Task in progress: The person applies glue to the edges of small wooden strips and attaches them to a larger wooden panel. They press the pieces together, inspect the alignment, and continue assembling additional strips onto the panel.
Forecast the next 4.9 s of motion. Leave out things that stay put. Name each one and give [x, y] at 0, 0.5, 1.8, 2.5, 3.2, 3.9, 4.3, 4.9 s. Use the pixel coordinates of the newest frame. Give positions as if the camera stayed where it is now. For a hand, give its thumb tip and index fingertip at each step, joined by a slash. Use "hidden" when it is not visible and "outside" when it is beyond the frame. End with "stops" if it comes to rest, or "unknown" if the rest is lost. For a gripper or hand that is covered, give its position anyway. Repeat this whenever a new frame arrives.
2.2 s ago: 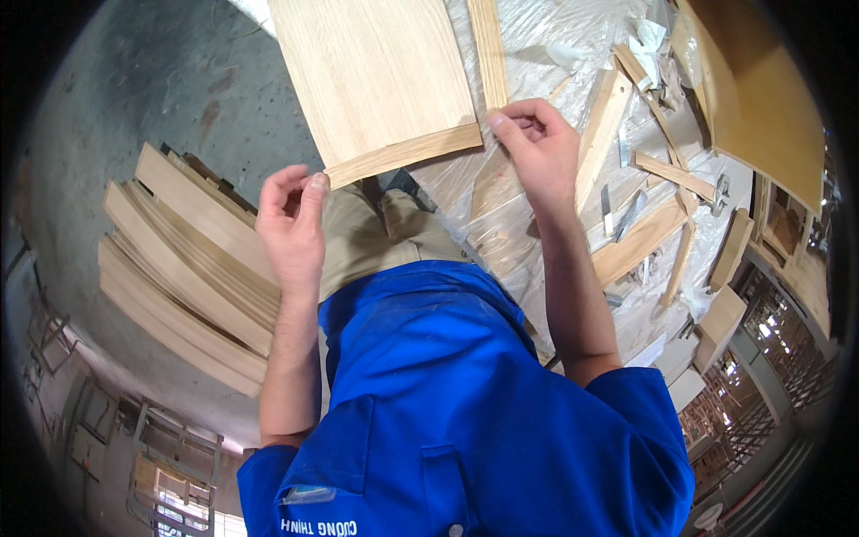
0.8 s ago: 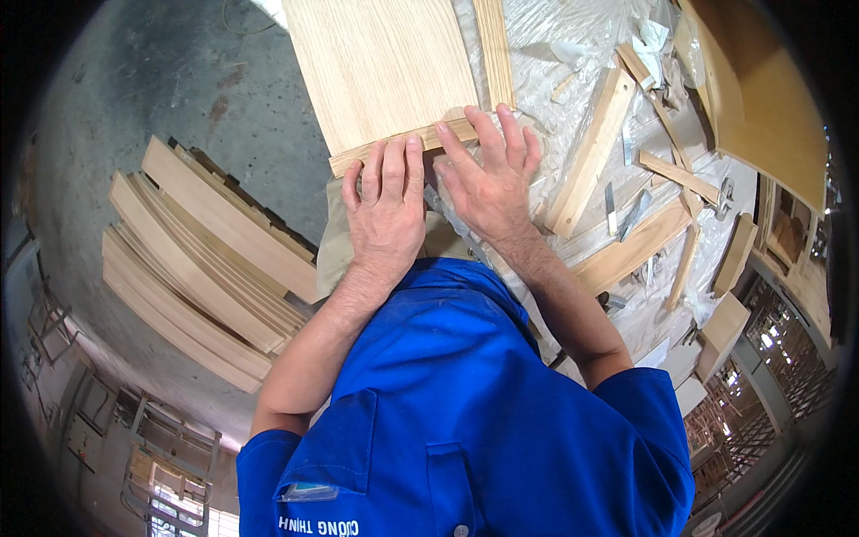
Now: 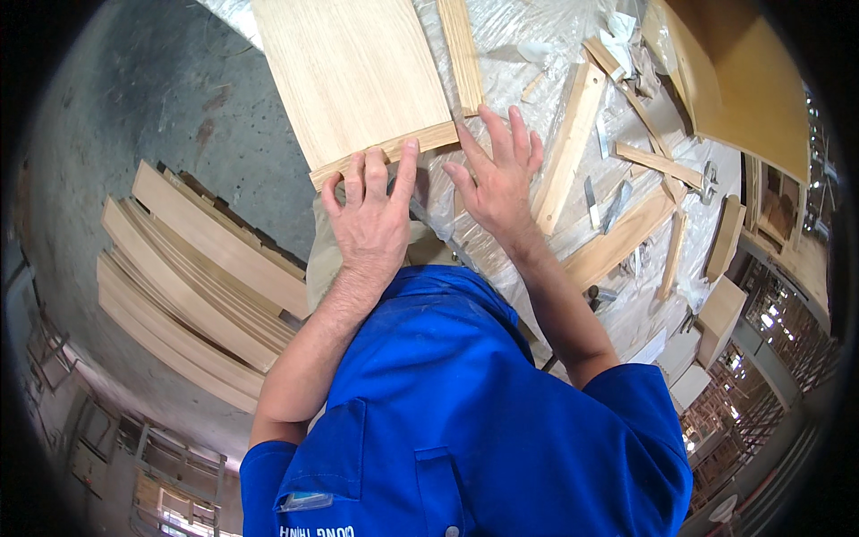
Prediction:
long curved wooden panel: [352, 67] [352, 67] [352, 67] [352, 67] [358, 73] [339, 36] [340, 25] outside
left hand: [387, 191]/[409, 145] [388, 195]/[400, 147] [352, 212]/[359, 163] [317, 183]/[291, 162] [337, 162]/[340, 160] [335, 152]/[336, 149] [305, 143]/[325, 147] [325, 148]/[325, 159]
right hand: [444, 169]/[460, 127] [436, 172]/[448, 129] [410, 182]/[404, 146] [444, 124]/[474, 104] [427, 128]/[451, 124] [431, 127]/[446, 116] [434, 121]/[445, 114] [451, 115]/[459, 104]

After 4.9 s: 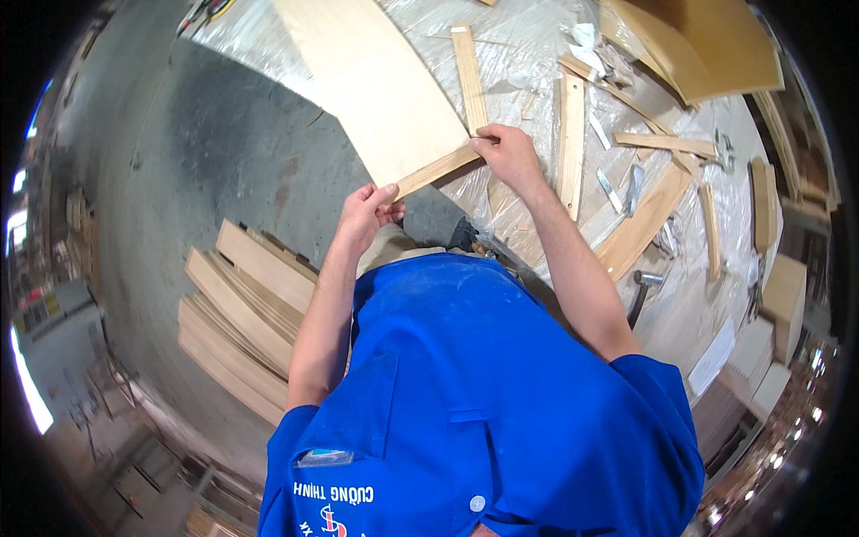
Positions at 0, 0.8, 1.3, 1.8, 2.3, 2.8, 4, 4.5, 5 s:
long curved wooden panel: [369, 74] [361, 67] [348, 50] [362, 49] stops
short wooden edge strip: [432, 172] [445, 195] [445, 199] [447, 200] [454, 200] [469, 204] [480, 197] [484, 215] [486, 222]
left hand: [390, 182]/[391, 193] [389, 166]/[397, 180] [445, 186]/[478, 174] [449, 179]/[483, 181] [441, 184]/[475, 185] [447, 182]/[483, 181] [526, 46]/[523, 42] [526, 56]/[531, 46] [486, 47]/[481, 45]
right hand: [477, 145]/[482, 137] [486, 219]/[500, 213] [461, 211]/[487, 198] [420, 220]/[414, 225] [422, 205]/[424, 209] [432, 210]/[434, 217] [442, 209]/[452, 221] [451, 221]/[456, 234] [453, 229]/[459, 242]

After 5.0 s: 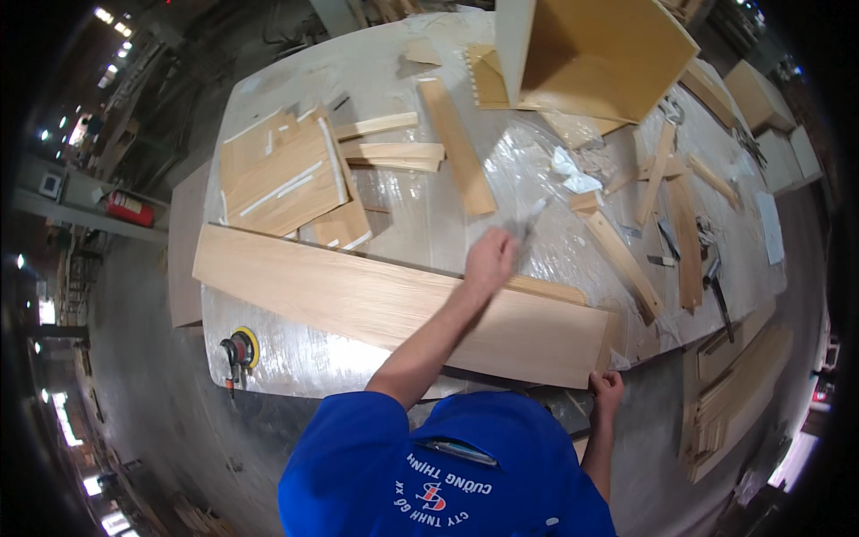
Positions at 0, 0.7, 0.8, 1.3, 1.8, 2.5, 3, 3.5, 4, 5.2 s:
left hand: [519, 247]/[512, 247] [590, 356]/[604, 332] [594, 344]/[607, 320] [599, 335]/[611, 305] [602, 336]/[608, 297] [600, 318]/[590, 298] [602, 310]/[589, 299] [603, 310]/[590, 302] [599, 309]/[595, 300] [601, 318]/[595, 303]
right hand: [592, 373]/[599, 375] [577, 374]/[584, 372] [575, 375]/[583, 372] [585, 401]/[595, 379] [595, 396]/[593, 359] [593, 405]/[591, 364] [589, 408]/[589, 367] [594, 398]/[594, 358] [605, 383]/[598, 346] [601, 339]/[605, 337]

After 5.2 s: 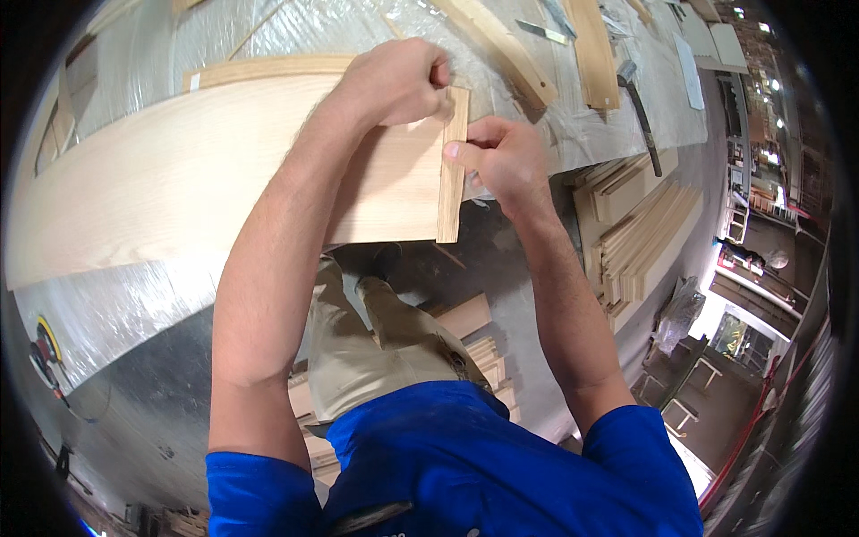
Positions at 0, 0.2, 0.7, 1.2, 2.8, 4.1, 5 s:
short wooden edge strip: [452, 166] [445, 167] [429, 163] [422, 164] [417, 161] [433, 163] [415, 164]
left hand: [439, 112]/[425, 89] [439, 103]/[423, 87] [431, 98]/[409, 92] [434, 102]/[403, 86] [437, 137]/[410, 92] [452, 128]/[428, 85] [439, 128]/[398, 82]
right hand: [448, 149]/[456, 147] [437, 144]/[445, 143] [426, 191]/[445, 188] [407, 230]/[407, 221] [417, 202]/[409, 218] [426, 223]/[419, 213] [400, 226]/[403, 220]

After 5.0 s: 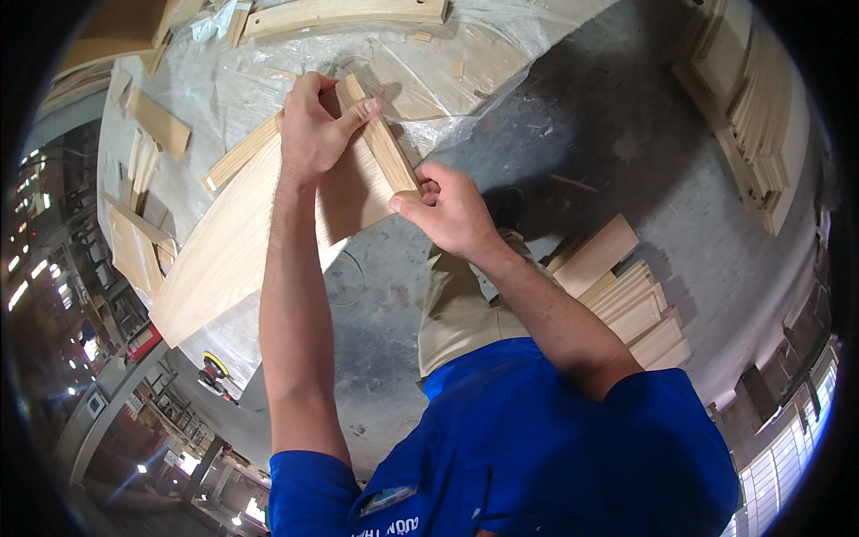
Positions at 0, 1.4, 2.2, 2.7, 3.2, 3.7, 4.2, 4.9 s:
short wooden edge strip: [384, 145] [393, 141] [386, 137] [379, 160] [377, 167] [390, 160] [391, 160] [405, 126]
left hand: [379, 106]/[335, 92] [361, 78]/[339, 96] [344, 80]/[338, 92] [341, 93]/[333, 102] [337, 99]/[333, 99] [351, 100]/[341, 100] [348, 98]/[338, 94] [333, 96]/[303, 78]
right hand: [393, 204]/[409, 192] [402, 203]/[409, 192] [410, 194]/[417, 184] [417, 165]/[415, 154] [366, 123]/[367, 95] [367, 114]/[366, 91] [374, 112]/[373, 100] [412, 70]/[399, 56]

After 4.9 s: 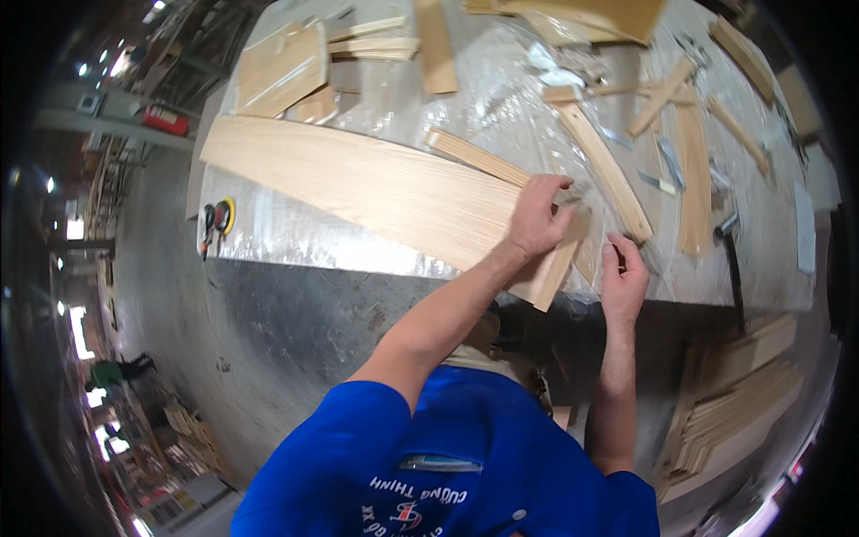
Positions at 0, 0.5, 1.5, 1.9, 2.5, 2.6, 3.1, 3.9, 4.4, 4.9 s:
long curved wooden panel: [383, 185] [383, 185] [387, 171] [340, 126] [278, 104] [271, 103] [293, 100] [371, 161] stops
short wooden edge strip: [561, 258] [561, 258] [568, 252] [567, 198] [554, 137] [563, 147] [573, 181] [561, 242] [553, 246] [557, 250]
left hand: [564, 211]/[565, 184] [513, 320]/[532, 277] [537, 276]/[544, 256] [494, 237]/[503, 205] [492, 181]/[450, 44] [518, 186]/[483, 55] [547, 200]/[548, 111] [544, 251]/[564, 227] [543, 251]/[553, 227] [542, 253]/[559, 224]
right hand: [607, 251]/[607, 236] [594, 245]/[562, 216] [616, 234]/[574, 195] [662, 215]/[658, 101] [579, 214]/[604, 122] [580, 208]/[601, 149] [577, 227]/[593, 195] [565, 255]/[572, 234] [558, 257]/[560, 241] [566, 265]/[572, 227]

